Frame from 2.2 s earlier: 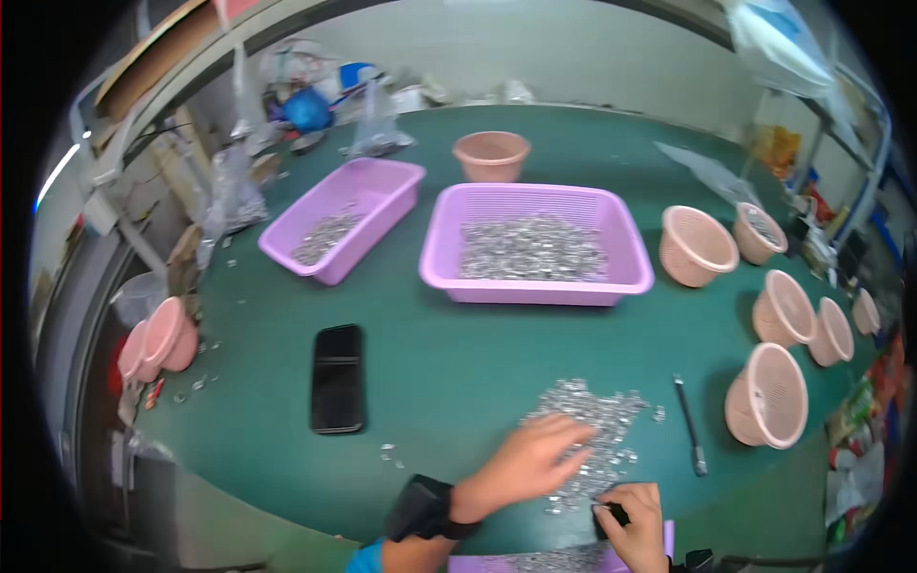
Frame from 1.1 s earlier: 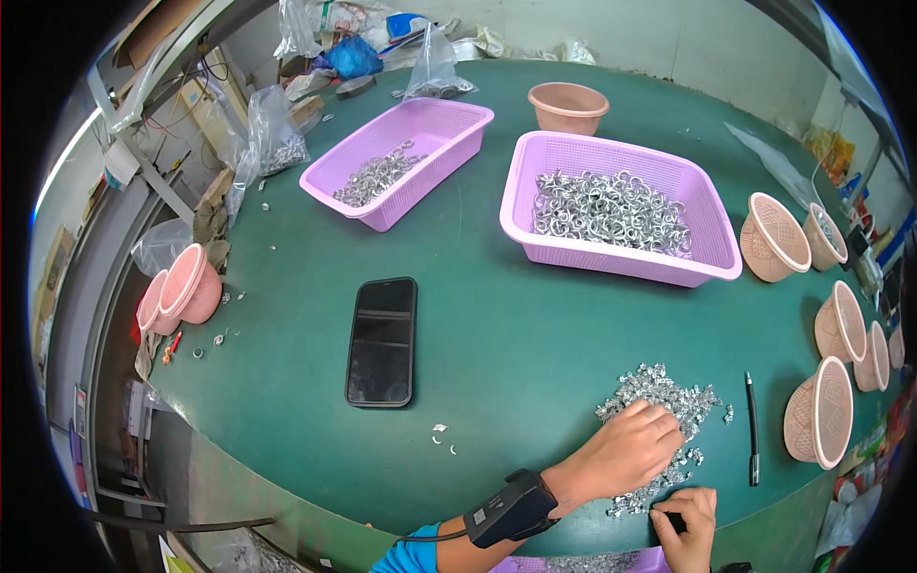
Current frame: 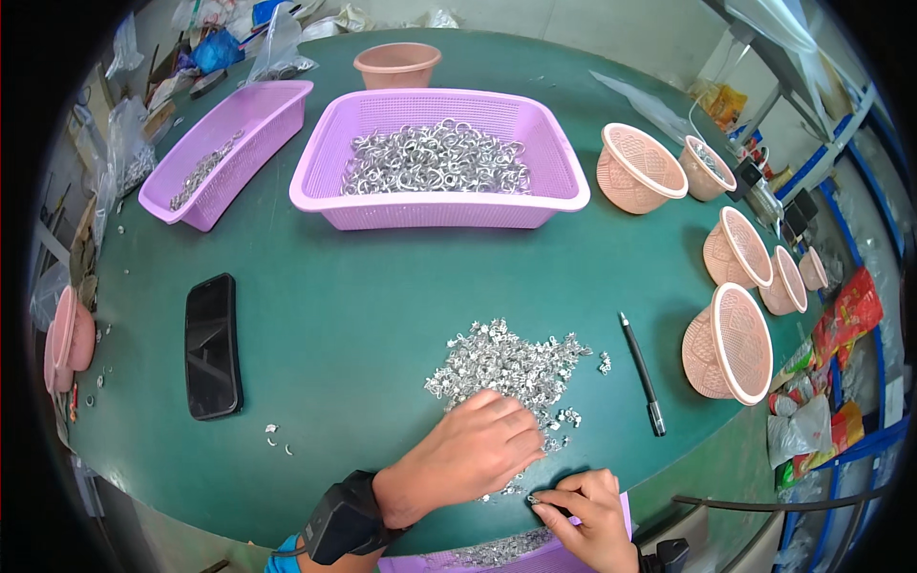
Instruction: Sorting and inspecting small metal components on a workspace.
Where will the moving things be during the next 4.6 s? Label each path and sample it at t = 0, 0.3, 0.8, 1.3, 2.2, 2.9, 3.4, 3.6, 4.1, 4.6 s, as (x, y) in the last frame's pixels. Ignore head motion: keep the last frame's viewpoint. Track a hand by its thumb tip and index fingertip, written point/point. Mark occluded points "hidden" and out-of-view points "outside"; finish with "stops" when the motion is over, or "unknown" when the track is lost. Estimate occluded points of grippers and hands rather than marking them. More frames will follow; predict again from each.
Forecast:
small silver metal part: (532, 499) (539, 486) (533, 497) (536, 499) (533, 509) (528, 518) hidden hidden hidden hidden
small silver metal part: hidden hidden hidden hidden hidden hidden hidden (515, 495) (520, 501) (525, 517)
left hand: (538, 457)/(531, 446) (535, 460)/(534, 452) (530, 469)/(527, 462) (529, 469)/(528, 461) (529, 469)/(528, 462) (525, 469)/(522, 464) stops
right hand: (544, 510)/(546, 499) (547, 497)/(557, 479) (545, 508)/(551, 492) (543, 509)/(547, 493) (544, 520)/(547, 506) (545, 502)/(546, 491) (532, 507)/(536, 495) (522, 501)/(529, 491) (529, 512)/(530, 502) (535, 485)/(544, 469)

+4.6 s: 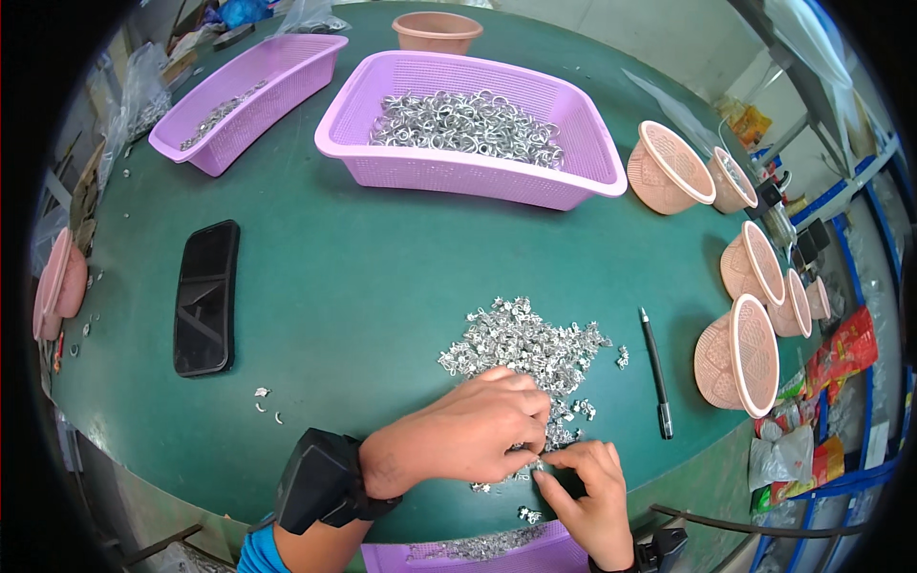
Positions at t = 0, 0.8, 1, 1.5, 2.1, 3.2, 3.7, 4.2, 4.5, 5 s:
small silver metal part: (539, 463) (544, 483) (541, 482) hidden hidden hidden hidden hidden hidden hidden
small silver metal part: hidden hidden hidden (531, 474) (534, 485) (531, 497) hidden hidden hidden hidden
small silver metal part: hidden hidden hidden hidden hidden hidden (532, 473) (528, 495) hidden hidden
small silver metal part: hidden hidden hidden hidden hidden hidden hidden hidden (538, 462) (533, 487)
right hand: (538, 478)/(550, 462) (560, 491)/(560, 481) (561, 492)/(557, 480) (537, 485)/(545, 468) (543, 498)/(549, 478) (565, 492)/(541, 486) (537, 487)/(540, 473) (557, 492)/(538, 481) (547, 484)/(539, 471) (535, 496)/(535, 477)

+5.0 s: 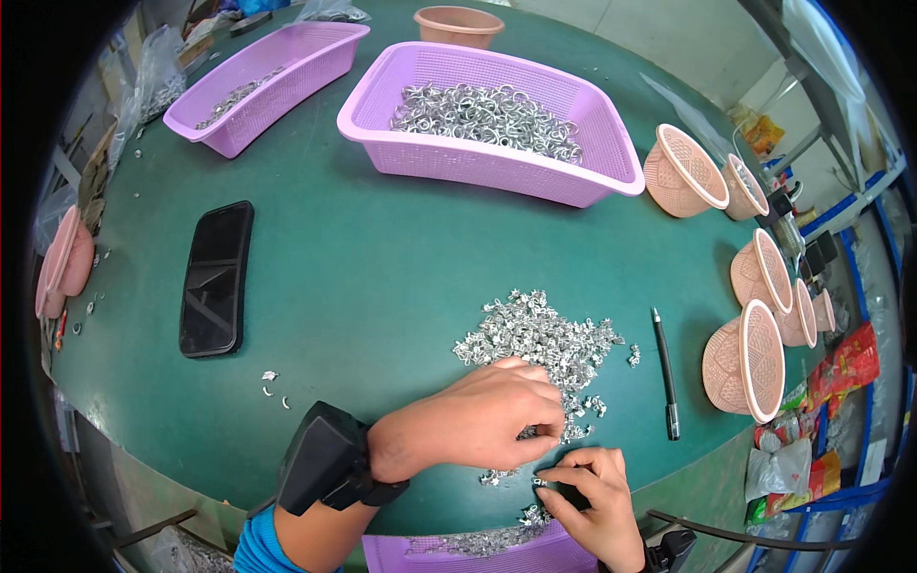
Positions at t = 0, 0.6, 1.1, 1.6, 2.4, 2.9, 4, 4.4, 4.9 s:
small silver metal part: hidden hidden (561, 440) (549, 461) hidden hidden hidden hidden hidden
small silver metal part: hidden hidden hidden hidden hidden (568, 470) (555, 494) (533, 509) (533, 509)
small silver metal part: hidden hidden hidden hidden hidden (550, 473) (550, 473) (548, 476) (540, 490)
right hand: (541, 493)/(542, 473) (566, 493)/(551, 484) (570, 465)/(559, 451) (548, 475)/(557, 455) (566, 492)/(569, 475) (579, 468)/(584, 456) (559, 508)/(568, 492) (550, 499)/(560, 480) (548, 497)/(553, 482)

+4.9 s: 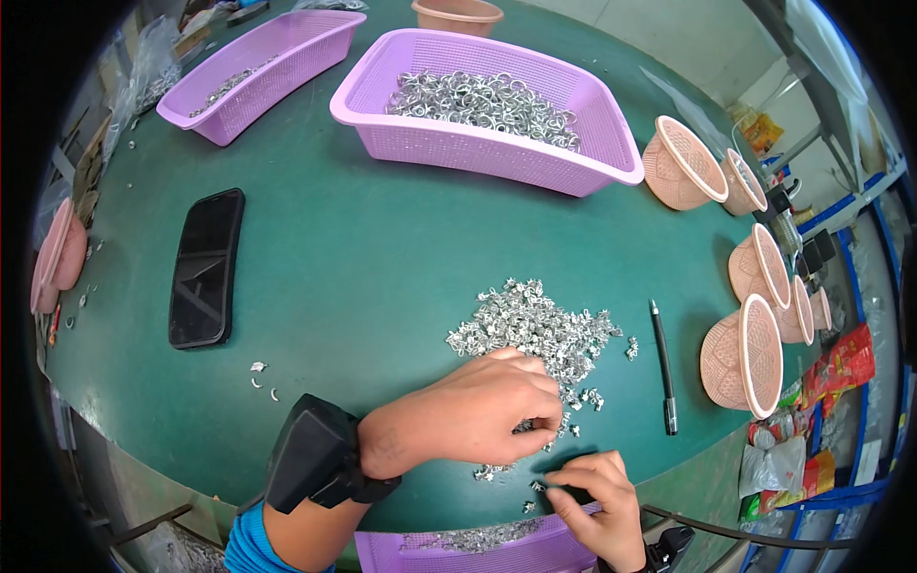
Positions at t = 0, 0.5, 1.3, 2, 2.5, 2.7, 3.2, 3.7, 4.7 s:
small silver metal part: hidden (551, 445) (555, 500) (546, 512) (546, 512) (546, 512) hidden hidden hidden
small silver metal part: hidden hidden hidden (550, 470) (542, 496) (548, 493) (548, 493) hidden hidden
small silver metal part: hidden hidden hidden hidden hidden hidden hidden (562, 433) (550, 466)
right hand: (545, 493)/(550, 477) (555, 465)/(565, 445) (560, 510)/(562, 494) (552, 486)/(564, 467) (555, 503)/(552, 489) (549, 469)/(555, 453) (551, 478)/(556, 459) (568, 446)/(577, 432) (560, 478)/(565, 463)

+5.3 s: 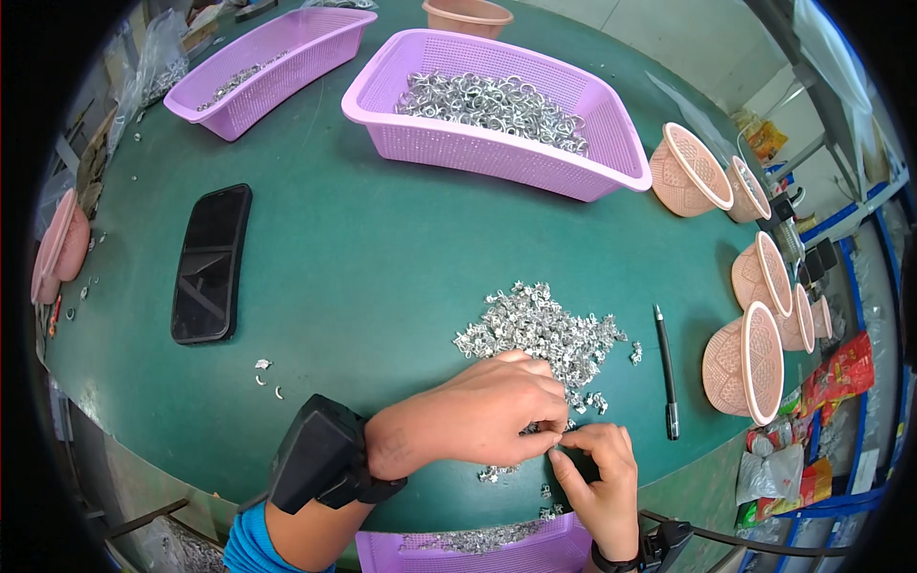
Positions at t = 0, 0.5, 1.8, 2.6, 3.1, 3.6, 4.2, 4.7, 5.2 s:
small silver metal part: hidden hidden hidden (570, 460) (561, 476) (558, 479) hidden hidden hidden
small silver metal part: hidden hidden hidden hidden hidden hidden (561, 459) (558, 461) (545, 485)
right hand: (553, 459)/(564, 440) (574, 478)/(561, 471) (560, 493)/(567, 474) (576, 472)/(582, 454) (563, 481)/(572, 471) (561, 489)/(570, 475) (556, 485)/(564, 470) (560, 476)/(569, 462) (557, 504)/(562, 488)

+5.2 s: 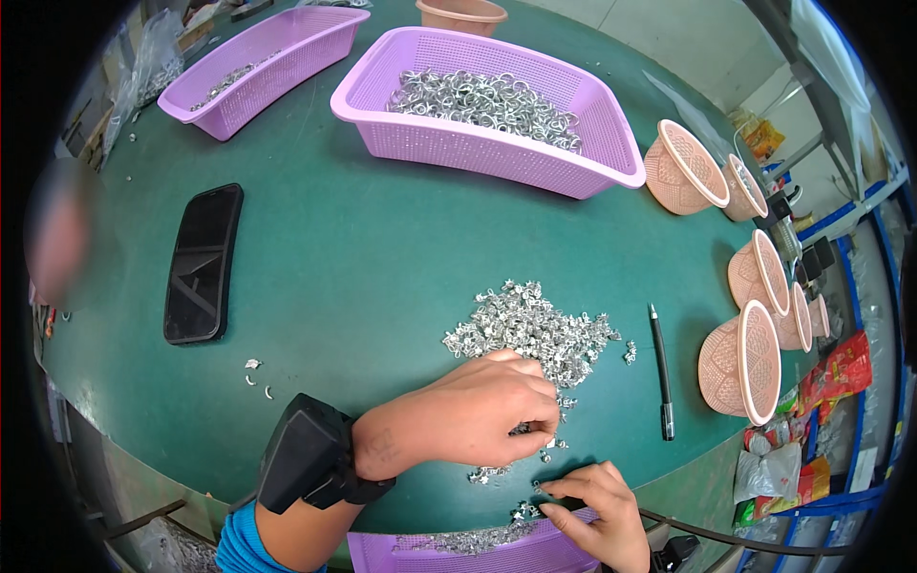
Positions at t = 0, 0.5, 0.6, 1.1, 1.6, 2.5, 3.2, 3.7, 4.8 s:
pile of small silver metal parts: (530, 332) (530, 332) (530, 332) (530, 332) (530, 332) (530, 332) (533, 337) (532, 358) (530, 355)
small silver metal part: hidden hidden hidden (561, 444) (541, 485) hidden hidden hidden hidden
tiny silver metal fragment: hidden hidden hidden hidden hidden (630, 414) (672, 332) stops
right hand: (550, 505)/(554, 489) (545, 481)/(554, 459) (543, 482)/(554, 461) (563, 461)/(572, 442) (543, 502)/(551, 480) (631, 415)/(633, 415) (567, 443)/(568, 420) (556, 474)/(568, 459) (567, 489)/(576, 475)

